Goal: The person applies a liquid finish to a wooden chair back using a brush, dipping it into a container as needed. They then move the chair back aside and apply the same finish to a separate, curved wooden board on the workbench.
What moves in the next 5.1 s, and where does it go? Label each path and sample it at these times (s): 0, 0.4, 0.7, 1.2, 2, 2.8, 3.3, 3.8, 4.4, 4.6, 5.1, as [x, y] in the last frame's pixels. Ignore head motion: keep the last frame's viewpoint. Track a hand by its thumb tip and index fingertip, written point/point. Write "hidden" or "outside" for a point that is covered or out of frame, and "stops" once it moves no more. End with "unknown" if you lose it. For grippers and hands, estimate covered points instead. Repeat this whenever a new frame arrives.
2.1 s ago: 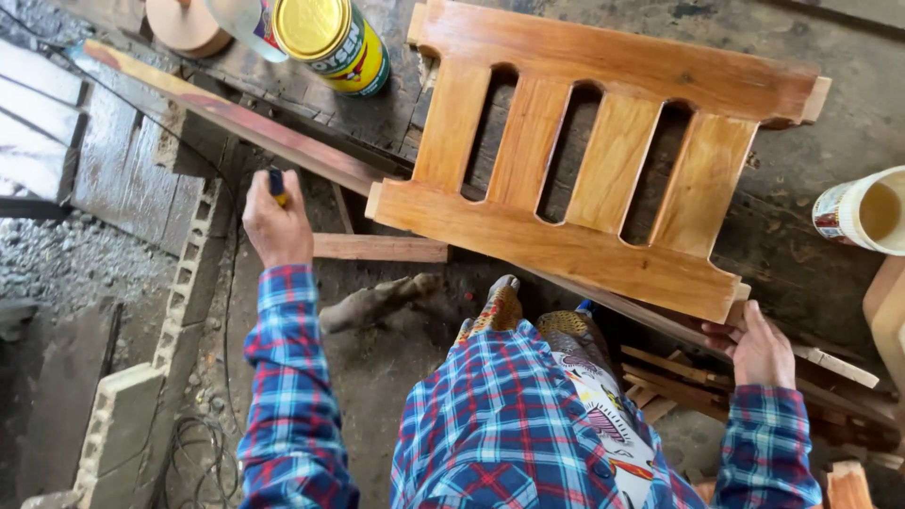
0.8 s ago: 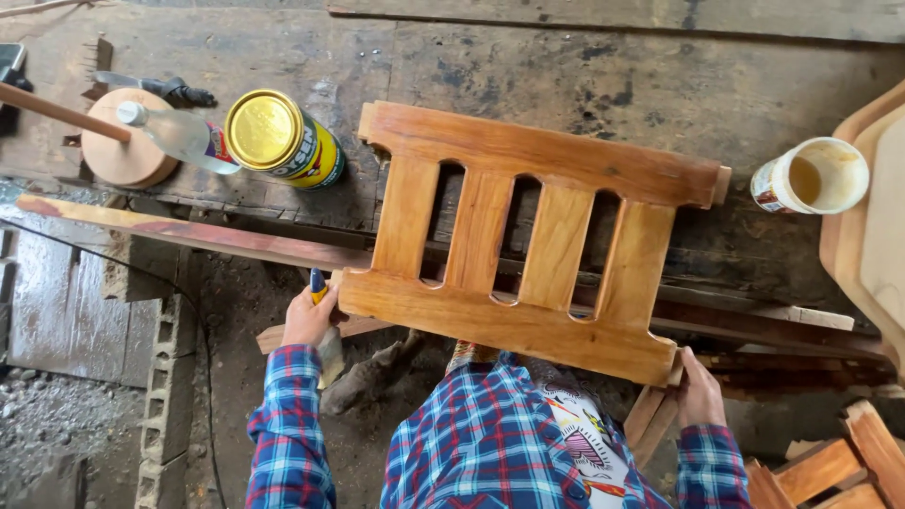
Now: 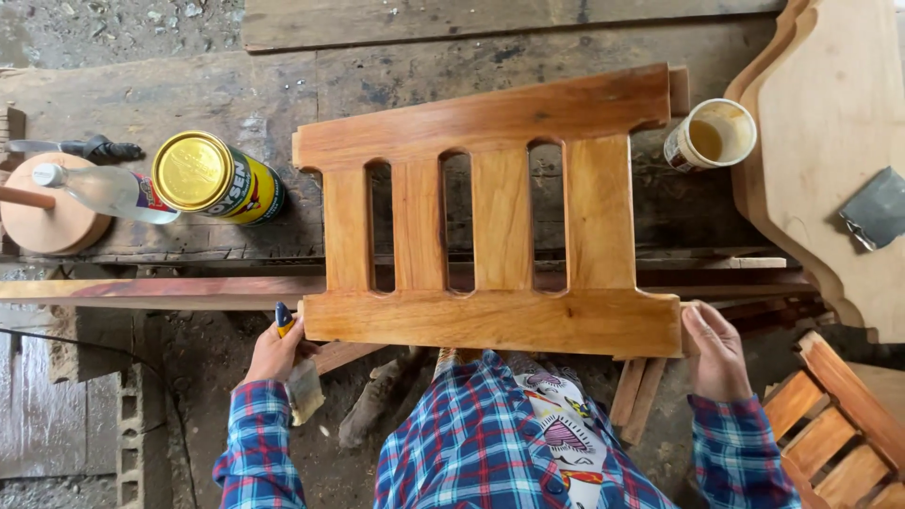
varnished slatted wooden chair back: [492, 226] [493, 176] [494, 162] [515, 159] [491, 168] [690, 280] [849, 429] outside outside outside outside
paintbrush with yellow and blue handle: [294, 353] [331, 350] [348, 346] [358, 343] [346, 349] [397, 364] [577, 423] [645, 431] [715, 429] [735, 443] [730, 461]
left hand: [304, 317]/[312, 318] [333, 312]/[342, 311] [350, 307]/[356, 312] [355, 304]/[367, 304] [347, 317]/[354, 312] [408, 341]/[410, 321] [605, 393]/[603, 387] [684, 415]/[671, 413] [746, 427]/[729, 427] [763, 434]/[748, 433] [752, 448]/[739, 445]
right hand: [689, 311]/[681, 315] [752, 248]/[731, 220] [790, 213]/[762, 239] [775, 218]/[779, 201] [811, 345]/[774, 356] outside unknown

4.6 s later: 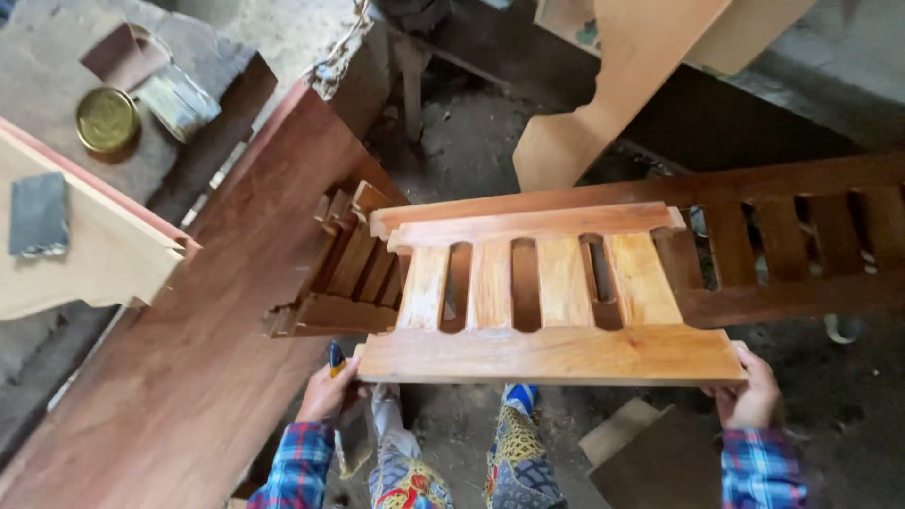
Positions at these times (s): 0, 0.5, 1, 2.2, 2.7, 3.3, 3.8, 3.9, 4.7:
varnished slatted wooden chair back: [537, 290] [543, 274] [540, 281] [472, 290] stops
paintbrush with yellow and blue handle: [341, 396] [399, 387] [406, 382] outside outside outside outside outside [1, 499]
dark gray sandpaper piece: [38, 213] [38, 213] [38, 213] [38, 213] [38, 213] [55, 215] [84, 111] [89, 118] [75, 115]
pale curved wooden board: [64, 233] [64, 233] [64, 233] [64, 233] [64, 233] [64, 233] [64, 233] [64, 233] [55, 206]
left hand: [359, 360]/[362, 366] [406, 357]/[407, 361] [416, 367]/[415, 372] outside outside outside outside outside [40, 459]/[25, 443]
right hand: [740, 352]/[727, 360] [719, 298]/[698, 301] [707, 320]/[683, 334] [480, 358]/[479, 348] [162, 343]/[153, 334] [48, 209]/[93, 181] [80, 92]/[98, 59] [89, 95]/[113, 53] [183, 244]/[202, 238]

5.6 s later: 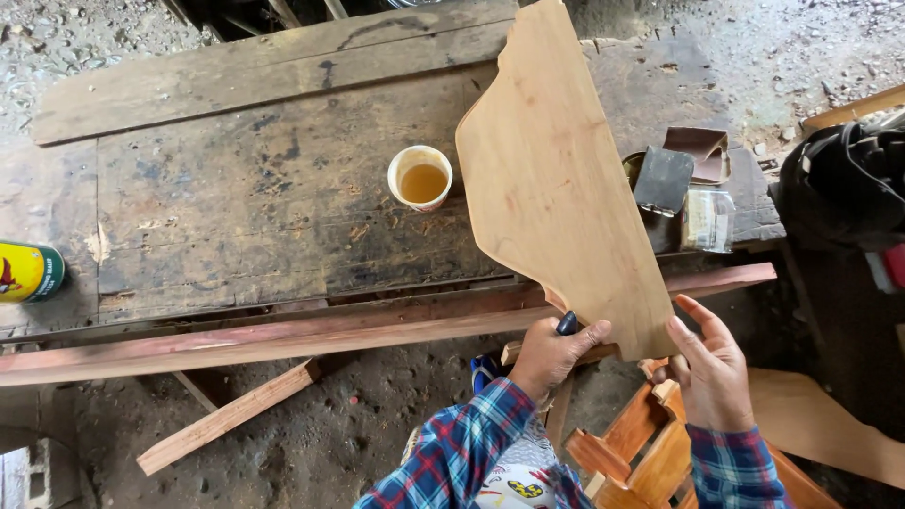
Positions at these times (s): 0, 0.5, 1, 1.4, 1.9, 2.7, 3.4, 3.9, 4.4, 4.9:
paintbrush with yellow and blue handle: [563, 331] [574, 325] [568, 327] [543, 347] [296, 404] [53, 400] [132, 386] [145, 416] [138, 417] [126, 437]
pale curved wooden board: [554, 177] [561, 181] [561, 181] [583, 188] [446, 181] [249, 256] [276, 258] [276, 254] [271, 247] [267, 249]
left hand: [606, 327]/[604, 331] [621, 319]/[614, 327] [614, 322]/[612, 326] [585, 359]/[583, 354] [352, 405]/[319, 413] [101, 401]/[84, 409] [152, 394]/[160, 384] [166, 413]/[175, 410] [162, 399]/[136, 426] [139, 412]/[154, 421]
right hand: [672, 322]/[673, 300] [705, 275]/[655, 295] [605, 183]/[594, 189] [626, 220]/[619, 211] [450, 266]/[440, 208] [226, 307]/[236, 273] [185, 360]/[214, 350] [192, 358]/[238, 358] [148, 350]/[134, 304] [242, 173]/[265, 135]

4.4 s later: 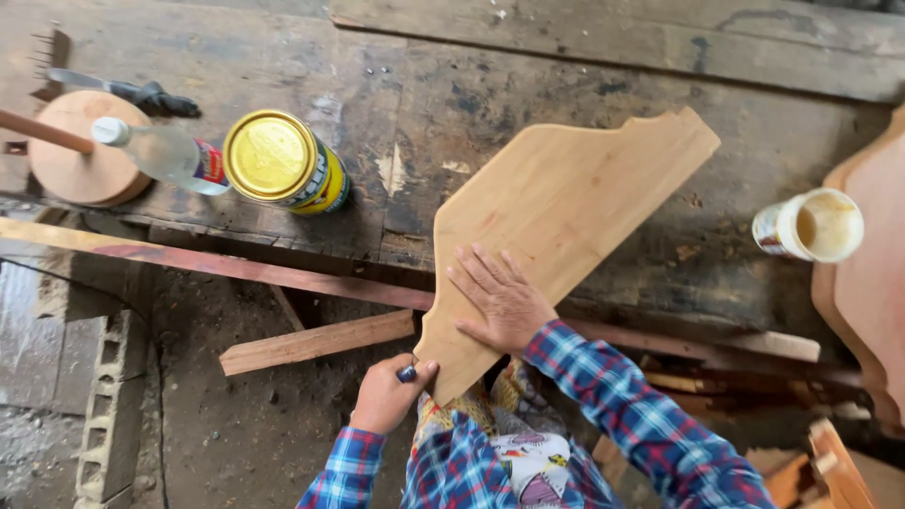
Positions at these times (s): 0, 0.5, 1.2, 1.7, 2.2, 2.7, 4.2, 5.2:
paintbrush with yellow and blue handle: [406, 375] [397, 393] [407, 404] [406, 403] [405, 402] [354, 357] [300, 278] [283, 372]
pale curved wooden board: [552, 226] [541, 225] [537, 223] [547, 216] [537, 228] [532, 213] [548, 230] [552, 233]
left hand: [432, 362]/[404, 384] [419, 373]/[416, 381] [426, 381]/[428, 386] [430, 379]/[427, 387] [436, 385]/[431, 402] [389, 343]/[386, 355] [324, 271]/[326, 267] [259, 357]/[271, 367]
right hand: [458, 316]/[453, 261] [604, 150]/[645, 113] [633, 157]/[670, 109] [508, 372]/[505, 366] [679, 199]/[655, 118] [670, 220]/[657, 153] [656, 312]/[705, 253] [575, 226]/[607, 181]

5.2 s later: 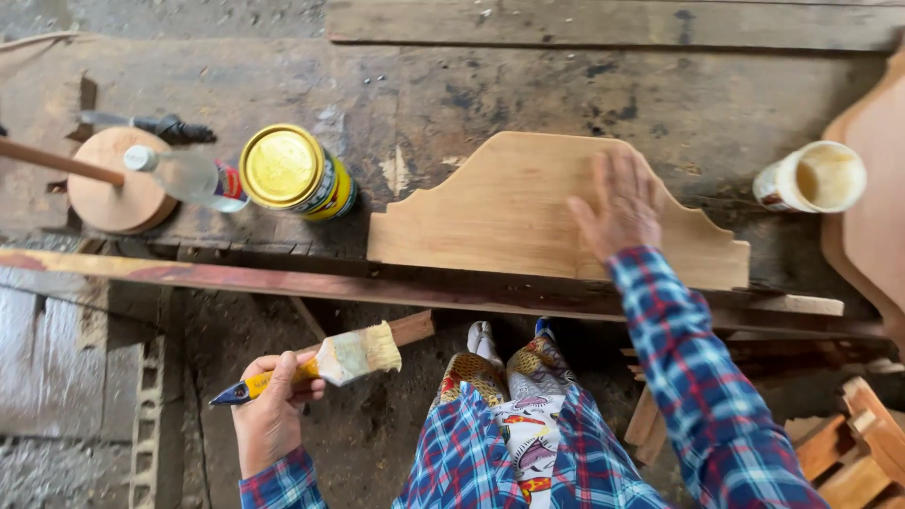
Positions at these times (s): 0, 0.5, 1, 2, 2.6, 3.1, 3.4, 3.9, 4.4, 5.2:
paintbrush with yellow and blue handle: [311, 368] [375, 294] [549, 278] [861, 158] [887, 194] [870, 234] [902, 227] [862, 227] [848, 221] [871, 242]
white plastic cup of finish: [813, 178] [813, 178] [813, 178] [833, 179] [860, 210] [852, 228] [861, 234] [849, 236] [846, 234] [833, 226]
left hand: [288, 355]/[300, 365] [339, 318]/[347, 303] [501, 277]/[522, 277] [879, 151]/[859, 149] outside/[897, 193] [865, 250]/[886, 225] outside [882, 217]/[867, 216] [864, 204]/[842, 208] [851, 258]/[904, 244]
right hand: [572, 203]/[598, 156] [538, 283]/[555, 232] [762, 266]/[822, 246] [752, 196]/[847, 154] [787, 228]/[870, 189] [796, 242]/[870, 210] [793, 253]/[876, 214] [780, 258]/[866, 216] [770, 253]/[856, 210] [787, 240]/[852, 210]

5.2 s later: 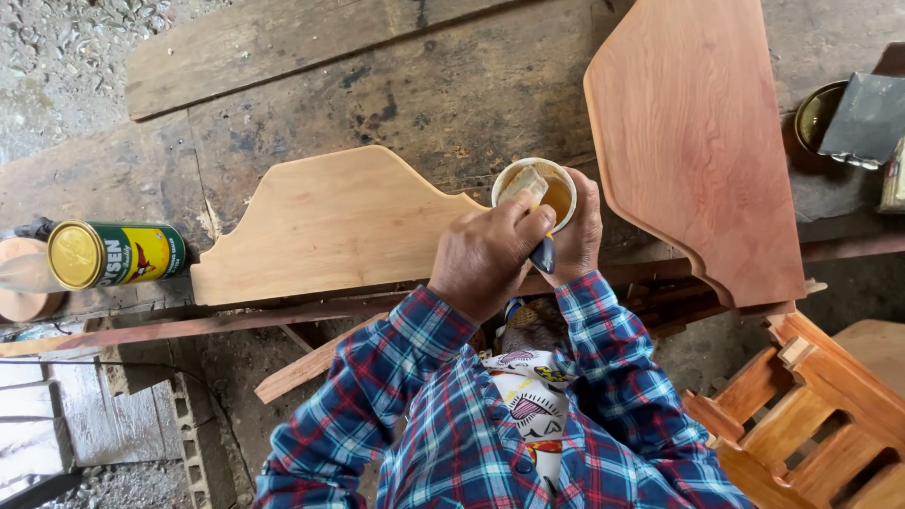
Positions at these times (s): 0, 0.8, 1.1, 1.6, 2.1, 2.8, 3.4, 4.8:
paintbrush with yellow and blue handle: [532, 215] [484, 185] [486, 194] [475, 187] [402, 233] [436, 248] [438, 253] [461, 241]
white plastic cup of finish: [534, 197] [541, 188] [534, 189] [530, 169] [546, 125] stops
left hand: [531, 232]/[548, 214] [484, 172]/[482, 176] [475, 178]/[473, 181] [463, 180]/[459, 182] [381, 227]/[378, 234] [435, 240]/[434, 244] [442, 243]/[436, 244] [473, 234]/[462, 234]
right hand: [525, 212]/[560, 173] [506, 212]/[557, 162] [502, 216]/[554, 164] [506, 209]/[555, 143] [515, 154]/[570, 99] [535, 177]/[613, 122] [589, 254]/[618, 220] [593, 261]/[595, 232]

